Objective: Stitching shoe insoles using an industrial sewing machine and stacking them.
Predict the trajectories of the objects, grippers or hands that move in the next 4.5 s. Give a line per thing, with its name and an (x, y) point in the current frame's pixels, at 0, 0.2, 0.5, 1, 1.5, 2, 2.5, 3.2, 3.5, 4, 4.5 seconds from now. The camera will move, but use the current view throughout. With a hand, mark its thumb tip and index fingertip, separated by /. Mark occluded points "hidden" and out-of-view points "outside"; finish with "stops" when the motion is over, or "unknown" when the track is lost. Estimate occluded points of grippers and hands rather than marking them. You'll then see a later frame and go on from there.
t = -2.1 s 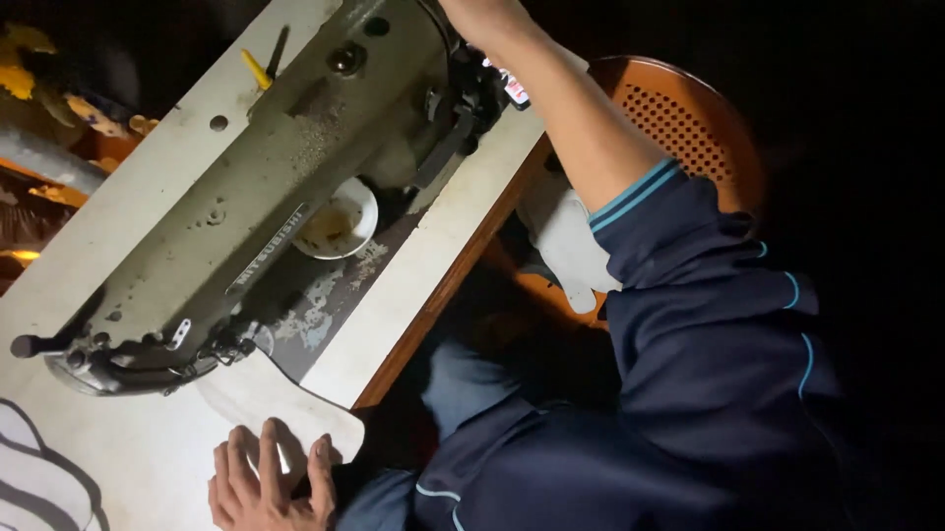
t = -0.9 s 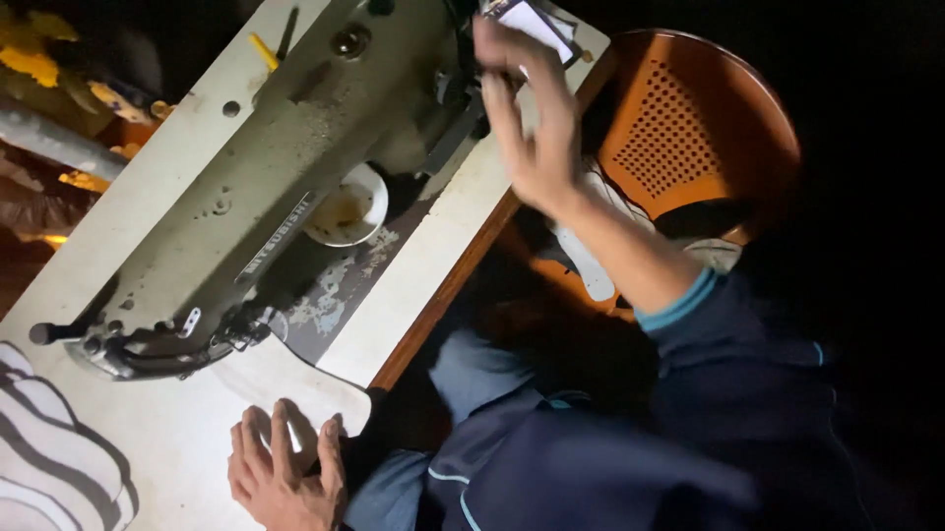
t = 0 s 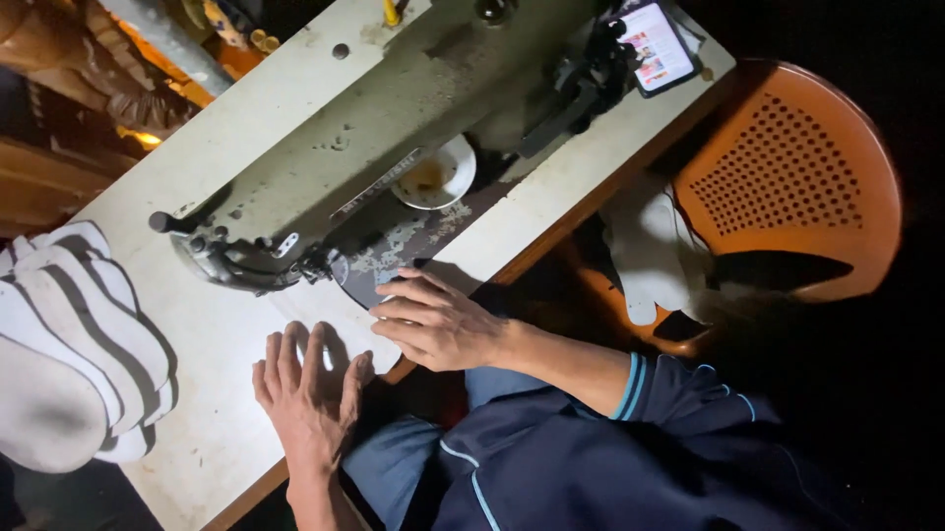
off-white shoe insole: (334, 319) (329, 320) (328, 326) (323, 324) (313, 307) (310, 294) (298, 276) (285, 246) (282, 242) (274, 244) (239, 267)
white shoe insole: (653, 248) (653, 248) (653, 248) (653, 248) (653, 248) (653, 248) (653, 248) (653, 248) (653, 248) (637, 253) (678, 244)
left hand: (365, 366)/(320, 327) (361, 362)/(317, 326) (360, 352)/(313, 323) (345, 343)/(301, 313) (337, 335)/(293, 304) (325, 325)/(286, 291) (308, 309)/(277, 291) (297, 295)/(269, 266) (294, 298)/(263, 254) (291, 296)/(256, 283) (273, 300)/(241, 276)
right hand: (390, 334)/(376, 328) (382, 327)/(366, 322) (369, 327)/(361, 309) (364, 328)/(355, 307) (367, 328)/(356, 308) (503, 341)/(504, 348) (659, 264)/(677, 248) (654, 272)/(681, 257) (641, 273)/(682, 252) (659, 266)/(675, 257) (688, 253)/(696, 243)

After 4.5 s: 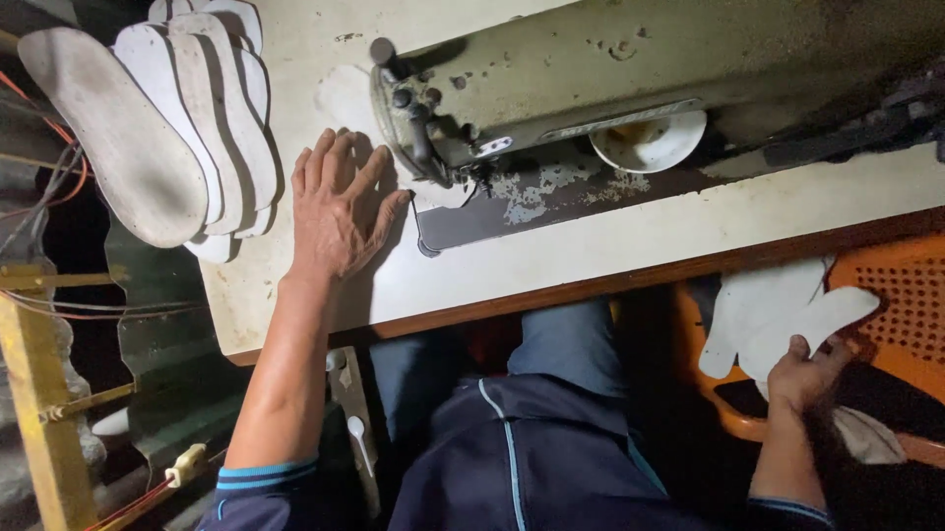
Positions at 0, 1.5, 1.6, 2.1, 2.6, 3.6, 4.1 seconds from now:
off-white shoe insole: (387, 142) (446, 257) (452, 259) (454, 246) (454, 237) (434, 219) (442, 212)
white shoe insole: (809, 327) (820, 336) (821, 330) (866, 330) (608, 332) (492, 358) (497, 332)
left hand: (404, 193)/(384, 152) (483, 351)/(461, 306) (487, 353)/(467, 308) (476, 338)/(459, 293) (466, 330)/(455, 293) (442, 302)/(445, 284) (457, 325)/(467, 282)
right hand: (811, 341)/(827, 335) (840, 335)/(855, 340) (845, 330)/(858, 335) (881, 357)/(897, 359) (643, 342)/(633, 330) (533, 380)/(525, 346) (533, 341)/(520, 320)

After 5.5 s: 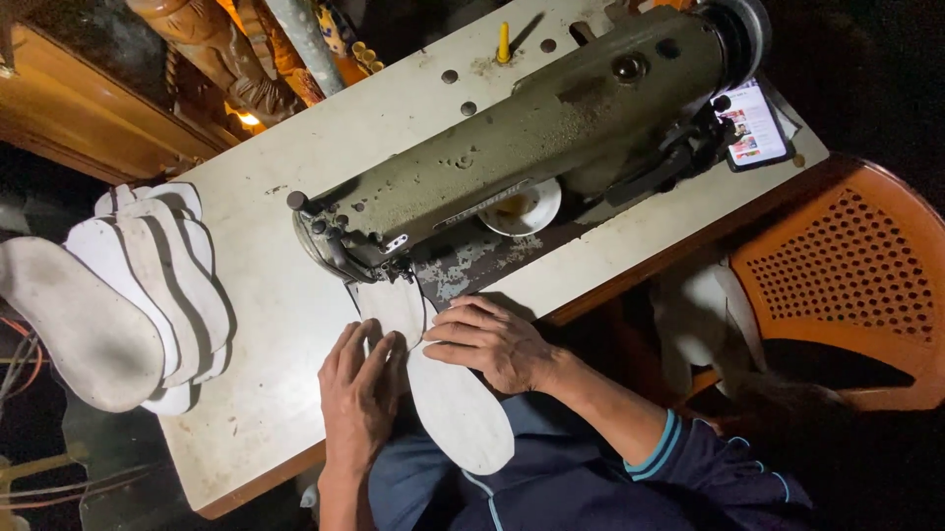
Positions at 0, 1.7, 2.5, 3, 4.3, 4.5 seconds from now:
off-white shoe insole: (387, 292) (368, 282) (377, 285) (379, 275) (361, 199) (357, 197)
white shoe insole: (455, 401) (446, 383) (436, 379) (437, 373) (418, 353) (418, 353)
right hand: (449, 353)/(427, 349) (439, 348)/(422, 342) (440, 346)/(416, 339) (444, 340)/(413, 329) (447, 346)/(418, 337) (460, 345)/(416, 339)

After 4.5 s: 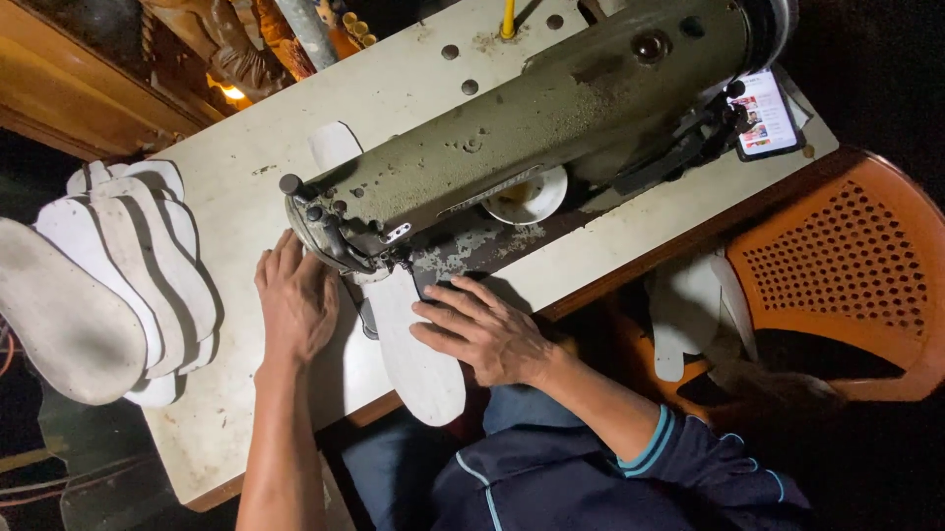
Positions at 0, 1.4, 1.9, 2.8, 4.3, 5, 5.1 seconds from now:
off-white shoe insole: (349, 180) (308, 167) (224, 170) (49, 305) stops
white shoe insole: (413, 345) (401, 323) (400, 311) (374, 300) (386, 286) (371, 273) (374, 276)
left hand: (330, 270)/(330, 255) (320, 219)/(301, 199) (233, 225)/(224, 228) (33, 364)/(15, 330) (336, 275)/(340, 264) (334, 269)/(342, 263) (341, 267)/(344, 257)
right hand: (457, 337)/(412, 331) (441, 379)/(408, 334) (423, 394)/(408, 328) (412, 365)/(419, 337) (425, 336)/(422, 315) (409, 339)/(402, 301) (410, 338)/(402, 300)

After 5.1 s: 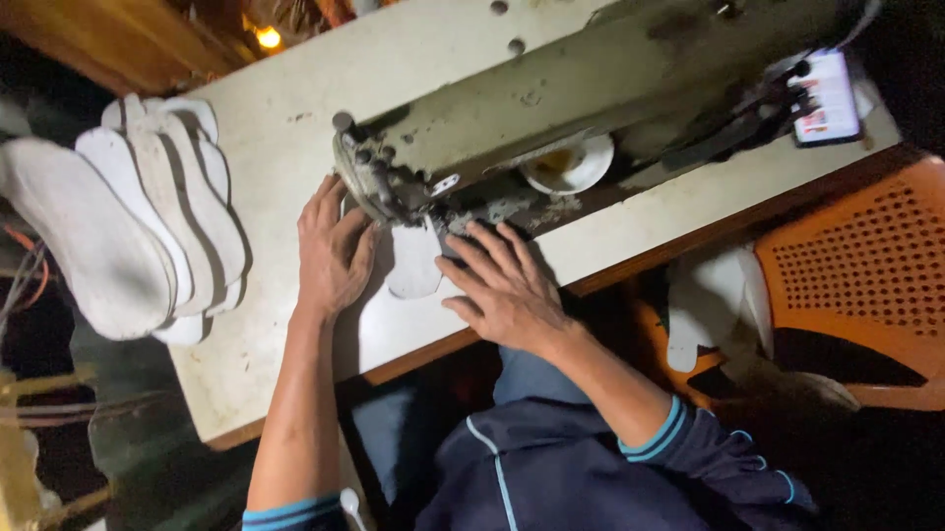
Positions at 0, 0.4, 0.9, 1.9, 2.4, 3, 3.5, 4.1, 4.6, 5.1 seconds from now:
white shoe insole: (409, 236) (414, 231) (415, 229) (398, 213) (397, 198) (366, 194) (351, 236) (355, 265) (370, 281) (385, 285)
left hand: (375, 224)/(379, 215) (380, 231)/(383, 211) (377, 230)/(379, 214) (368, 219)/(378, 180) (363, 225)/(369, 176) (356, 219)/(347, 193) (359, 261)/(337, 229) (368, 306)/(335, 276) (382, 335)/(350, 316) (402, 366)/(377, 344)
right hand: (442, 301)/(437, 262) (441, 286)/(447, 254) (442, 280)/(444, 253) (427, 291)/(430, 254) stops

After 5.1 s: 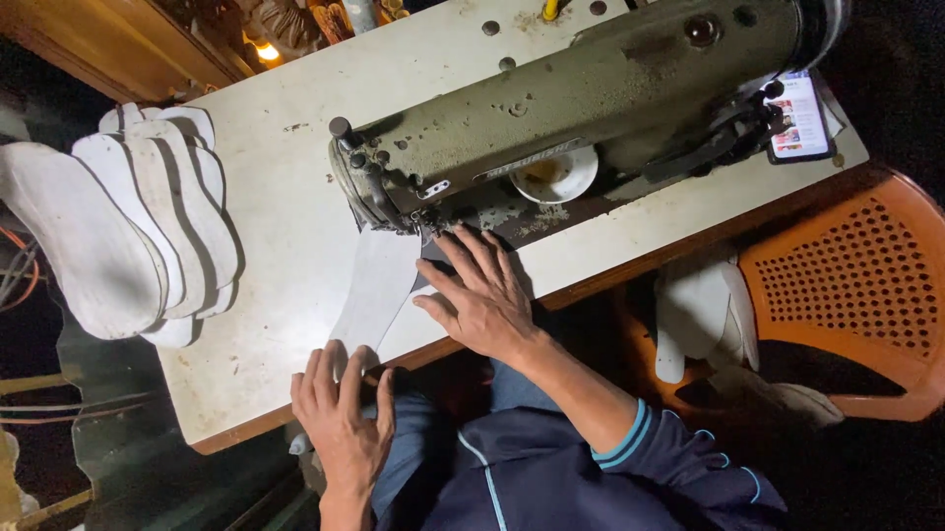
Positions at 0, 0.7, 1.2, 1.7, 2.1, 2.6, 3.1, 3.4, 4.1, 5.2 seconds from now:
white shoe insole: (372, 292) (386, 297) (389, 297) (391, 290) (394, 288) (394, 280) (400, 275) (399, 273) (400, 268) (396, 263)
left hand: (388, 373)/(363, 351) (390, 381)/(383, 363) (393, 381)/(380, 362) (392, 376)/(387, 361) (406, 369)/(403, 357) (412, 359)/(402, 338) (416, 350)/(408, 329) (419, 343)/(411, 322) (416, 324)/(409, 307) (404, 295)/(394, 281)

